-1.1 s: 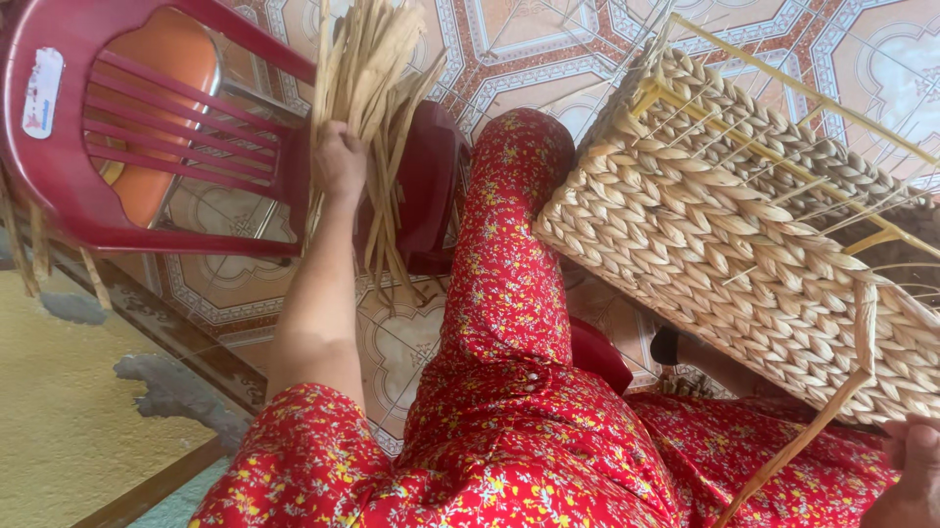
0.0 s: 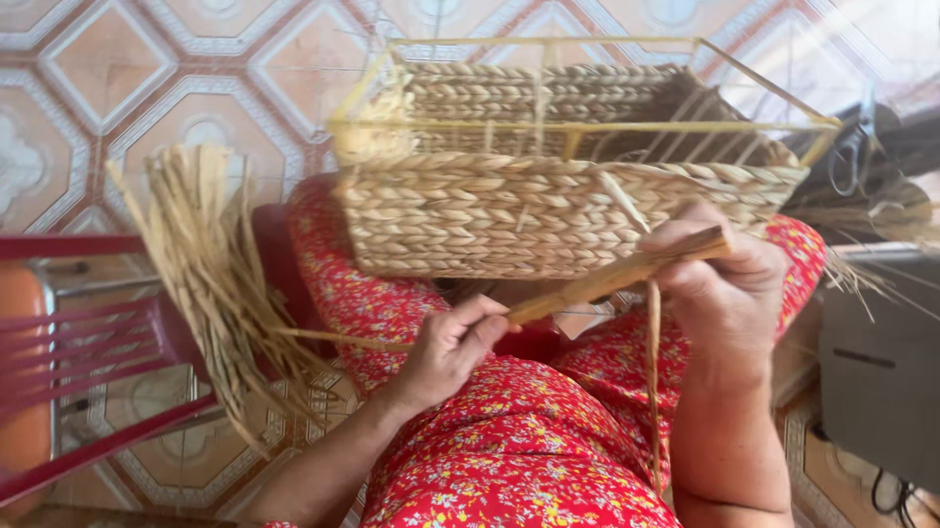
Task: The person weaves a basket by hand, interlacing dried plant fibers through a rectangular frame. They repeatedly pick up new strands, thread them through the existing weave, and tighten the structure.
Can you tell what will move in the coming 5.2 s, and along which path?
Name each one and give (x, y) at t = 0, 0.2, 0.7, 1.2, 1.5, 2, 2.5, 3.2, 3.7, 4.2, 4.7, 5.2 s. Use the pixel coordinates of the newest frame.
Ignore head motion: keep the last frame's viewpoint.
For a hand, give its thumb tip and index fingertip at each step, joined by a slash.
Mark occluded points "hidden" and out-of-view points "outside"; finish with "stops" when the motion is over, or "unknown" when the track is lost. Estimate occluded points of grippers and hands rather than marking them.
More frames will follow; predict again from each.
woven basket with yellow frame: (566, 169) (566, 169) (549, 165) (544, 165) (543, 169) (546, 169) (545, 169) (541, 166) (541, 164) (540, 169) (534, 169) (531, 165)
long flat dried fiber strand: (566, 295) (779, 270) (767, 187) (752, 266) (745, 260) (704, 222) (798, 135) (711, 190) (743, 182) (679, 191) (736, 236) (694, 201)
thin tan dried fiber strand: (654, 323) (654, 323) (654, 323) (641, 323) (635, 324) (624, 234) (632, 203) (662, 309) (672, 318) (662, 257) (653, 194) (698, 330)
left hand: (505, 324)/(515, 328) (567, 326)/(575, 315) (611, 179)/(614, 157) (585, 202)/(584, 195) (589, 210)/(588, 207) (609, 183)/(614, 172) (607, 175)/(607, 172) (633, 187)/(647, 186) (614, 196)/(596, 176) (650, 199)/(655, 186) (619, 175)/(629, 175) (644, 195)/(656, 185)
right hand: (676, 267)/(671, 239) (783, 264)/(786, 249) (800, 247)/(807, 225) (622, 191)/(630, 168) (599, 189)/(615, 169) (644, 246)/(650, 233) (639, 188)/(643, 157) (709, 201)/(731, 195) (626, 253)/(670, 194) (690, 205)/(694, 196) (669, 178)/(676, 151) (673, 218)/(704, 198)

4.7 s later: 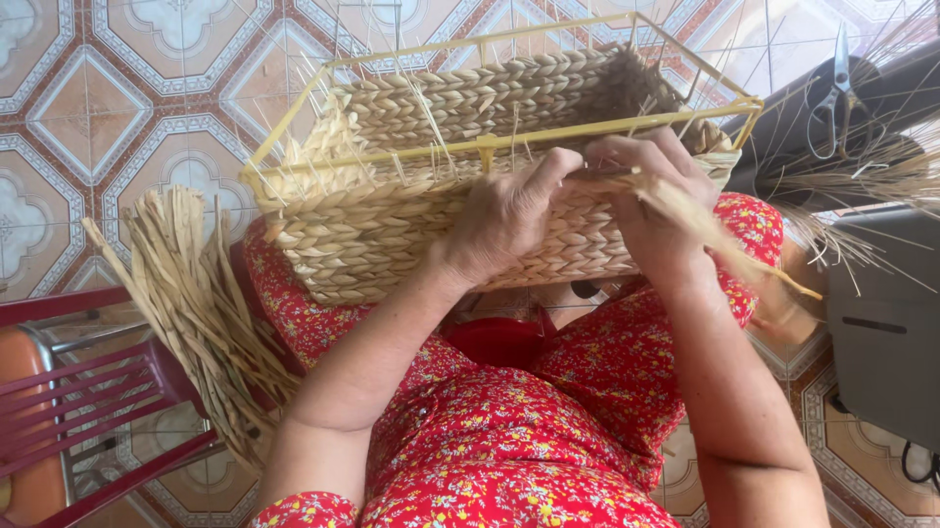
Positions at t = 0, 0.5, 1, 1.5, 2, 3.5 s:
long flat dried fiber strand: (690, 220) (646, 187) (678, 178) (806, 89) (745, 162) (763, 131)
thin tan dried fiber strand: (602, 185) (668, 319) (669, 311) (650, 182) (630, 313) (647, 171)
left hand: (562, 170)/(572, 169) (598, 186)/(609, 173) (589, 185)/(581, 158) (617, 159)/(603, 162) (617, 152)/(609, 154) (614, 165)/(621, 151)
right hand: (618, 166)/(618, 138) (626, 207)/(653, 184) (639, 217)/(654, 205) (660, 184)/(663, 179) (639, 191)/(644, 170) (681, 154)/(703, 130)

